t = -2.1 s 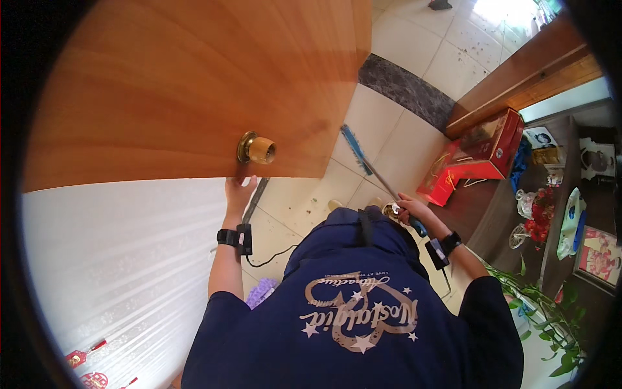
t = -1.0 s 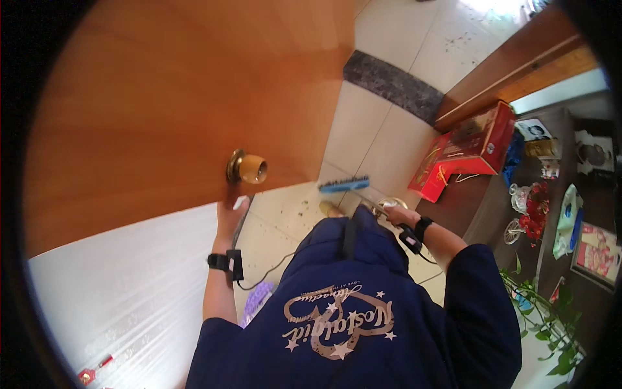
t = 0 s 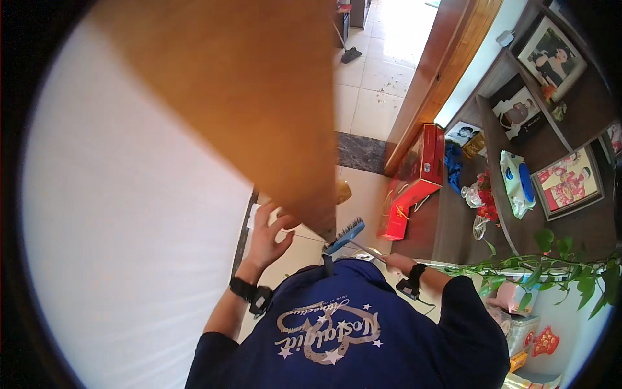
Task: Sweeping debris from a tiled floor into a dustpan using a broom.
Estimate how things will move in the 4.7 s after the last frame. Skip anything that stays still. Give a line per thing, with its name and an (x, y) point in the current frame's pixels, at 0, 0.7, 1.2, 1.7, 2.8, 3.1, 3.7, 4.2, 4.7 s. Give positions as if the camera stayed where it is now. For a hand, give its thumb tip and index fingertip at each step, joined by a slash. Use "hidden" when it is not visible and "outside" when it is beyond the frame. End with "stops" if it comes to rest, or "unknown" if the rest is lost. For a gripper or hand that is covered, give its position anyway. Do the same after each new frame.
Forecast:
wooden door with brass knob: (258, 102) (348, 109) (396, 93) (396, 93) (396, 93) (396, 93) (321, 125) (189, 171) (170, 205)
blue broom: (367, 250) (371, 257) (297, 211) (269, 162) (291, 242) (318, 263) (338, 263) (338, 260) (330, 259)
left hand: (289, 231)/(290, 221) (353, 199)/(359, 183) (262, 243)/(264, 233) (250, 308)/(250, 303) (244, 296)/(244, 289) (255, 269)/(256, 257) (307, 222)/(303, 206) (250, 245)/(247, 232) (205, 262)/(211, 251)
right hand: (395, 266)/(380, 257) (385, 265)/(376, 258) (314, 221)/(316, 221) (271, 167)/(271, 166) (301, 250)/(305, 253) (336, 269)/(336, 264) (362, 270)/(361, 267) (360, 269)/(361, 267) (355, 264)/(356, 260)

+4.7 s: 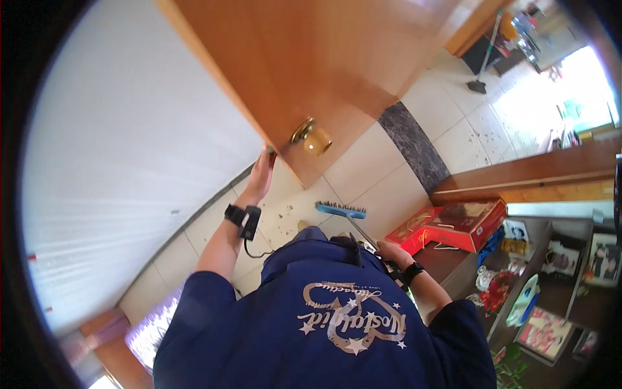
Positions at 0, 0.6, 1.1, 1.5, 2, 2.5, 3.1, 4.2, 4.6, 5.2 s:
wooden door with brass knob: (306, 68) (325, 47) (270, 77) stops
blue broom: (360, 230) (323, 203) (285, 184) (270, 189) (261, 205) (283, 217) (278, 228) (311, 221) (297, 226) (316, 212)
long-handled metal dustpan: hidden hidden (284, 271) (294, 282) (304, 289) (306, 288) (319, 257) (338, 250) stops
left hand: (265, 147)/(277, 140) (245, 114)/(251, 108) (259, 276)/(257, 274) (328, 320)/(323, 325) (347, 310)/(344, 318) (345, 298)/(342, 302) (364, 260)/(356, 269) (361, 240)/(360, 240) (358, 235)/(356, 236) (353, 236)/(353, 236)
right hand: (376, 252)/(378, 249) (355, 217)/(347, 210) (305, 182)/(296, 178) (292, 193)/(293, 193) (277, 196)/(267, 190) (300, 200)/(289, 198) (287, 199)/(280, 209) (319, 198)/(310, 199) (293, 196)/(288, 206) (317, 180)/(310, 188)

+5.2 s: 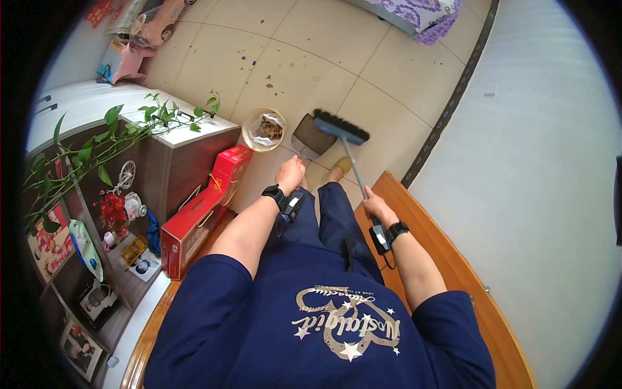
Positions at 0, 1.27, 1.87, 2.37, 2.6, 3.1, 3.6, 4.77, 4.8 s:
blue broom: (353, 163) (350, 160) (306, 206) (295, 175) (293, 159) (312, 183) (293, 207) (353, 137) (353, 135)
long-handled metal dustpan: (311, 138) (265, 186) (263, 187) (254, 189) (247, 194) (250, 194) (246, 195) (225, 126) (222, 119)
small lined waste bin: (264, 129) (264, 129) (264, 129) (254, 121) (248, 101) stops
left hand: (301, 165)/(300, 162) (252, 214)/(254, 208) (254, 207)/(254, 200) (238, 228)/(236, 217) (238, 229)/(237, 220) (237, 226)/(235, 216) (233, 225)/(232, 217) (241, 267)/(246, 259) (243, 263)/(246, 254)
right hand: (369, 202)/(370, 185) (370, 197)/(370, 181) (330, 246)/(331, 229) (317, 206)/(316, 189) (312, 188)/(310, 172) (341, 226)/(342, 208) (297, 225)/(301, 217) (378, 167)/(379, 156) (379, 166)/(380, 154)

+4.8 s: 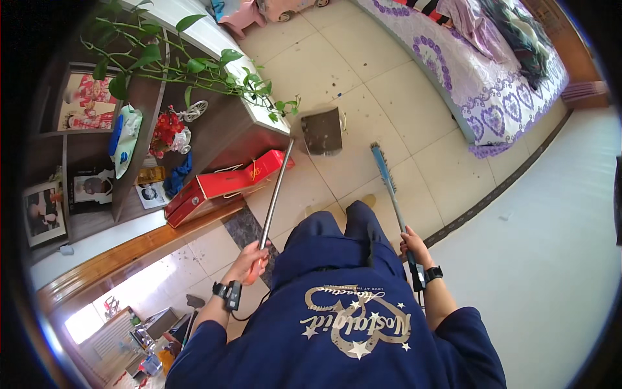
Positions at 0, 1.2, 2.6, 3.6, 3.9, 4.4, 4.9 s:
blue broom: (395, 202) (396, 206) (372, 206) (418, 187) (427, 189) (438, 192) (515, 186)
long-handled metal dustpan: (320, 132) (326, 113) (328, 126) (378, 116) (404, 113) (428, 125) (454, 137)
left hand: (266, 249)/(269, 244) (292, 222)/(282, 209) (274, 257)/(272, 241) (311, 226)/(311, 223) (330, 187)/(325, 192) (368, 127)/(361, 137) (416, 129)/(410, 139)
right hand: (402, 234)/(405, 226) (407, 237)/(410, 227) (383, 223)/(384, 216) (428, 201)/(425, 195) (432, 209)/(432, 201) (435, 205)/(434, 206) (508, 190)/(510, 190)

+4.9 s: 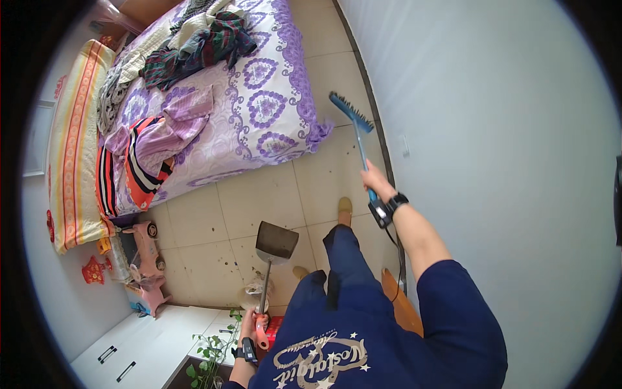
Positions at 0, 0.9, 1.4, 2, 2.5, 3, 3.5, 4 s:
blue broom: (362, 151) (357, 178) (320, 179) (317, 209) (313, 244) (297, 231) (306, 277) (317, 247)
long-handled metal dustpan: (276, 243) (278, 217) (269, 246) (278, 278) (274, 282) (276, 282) (277, 284) (285, 293)
left hand: (255, 308)/(262, 317) (265, 298)/(270, 304) (287, 318)/(294, 321) (301, 318)/(298, 315) (297, 310)/(293, 305) (296, 306)/(296, 301) (297, 306)/(296, 302) (308, 321)/(308, 317)
right hand: (361, 173)/(364, 159) (379, 209)/(375, 194) (337, 199)/(332, 186) (351, 217)/(342, 205) (326, 256)/(326, 246) (319, 246)/(316, 232) (333, 280)/(327, 269) (339, 259)/(333, 244)

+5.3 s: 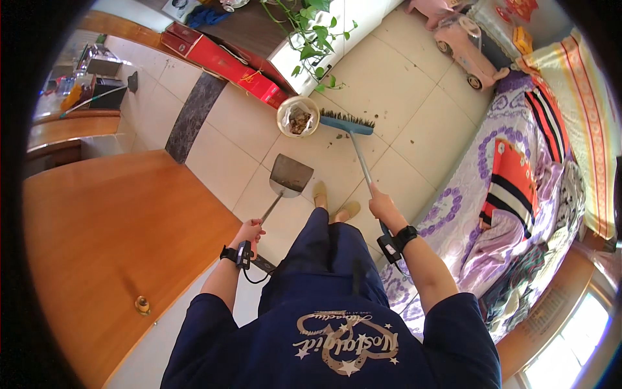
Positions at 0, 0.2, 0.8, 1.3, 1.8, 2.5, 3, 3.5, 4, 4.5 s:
blue broom: (362, 160) (371, 146) (355, 114) (383, 133) (379, 172) (363, 218) (344, 238) (351, 200) (338, 227) (366, 227)
long-handled metal dustpan: (291, 176) (287, 173) (288, 161) (294, 165) (301, 189) (293, 209) (294, 209) (294, 208) (289, 213) (294, 216)
left hand: (260, 228)/(261, 222) (261, 225)/(262, 221) (263, 217)/(264, 211) (273, 227)/(274, 221) (280, 247)/(280, 241) (272, 240)/(274, 238) (282, 237)/(281, 236) (287, 239)/(287, 236) (282, 244)/(284, 243) (271, 262)/(272, 256)
right hand: (373, 201)/(375, 182) (387, 182)/(388, 164) (383, 138)/(374, 126) (419, 164)/(407, 150) (410, 192)/(403, 185) (381, 252)/(382, 235) (344, 265)/(352, 250) (363, 232)/(366, 214) (363, 256)/(360, 237) (359, 262)/(354, 249)

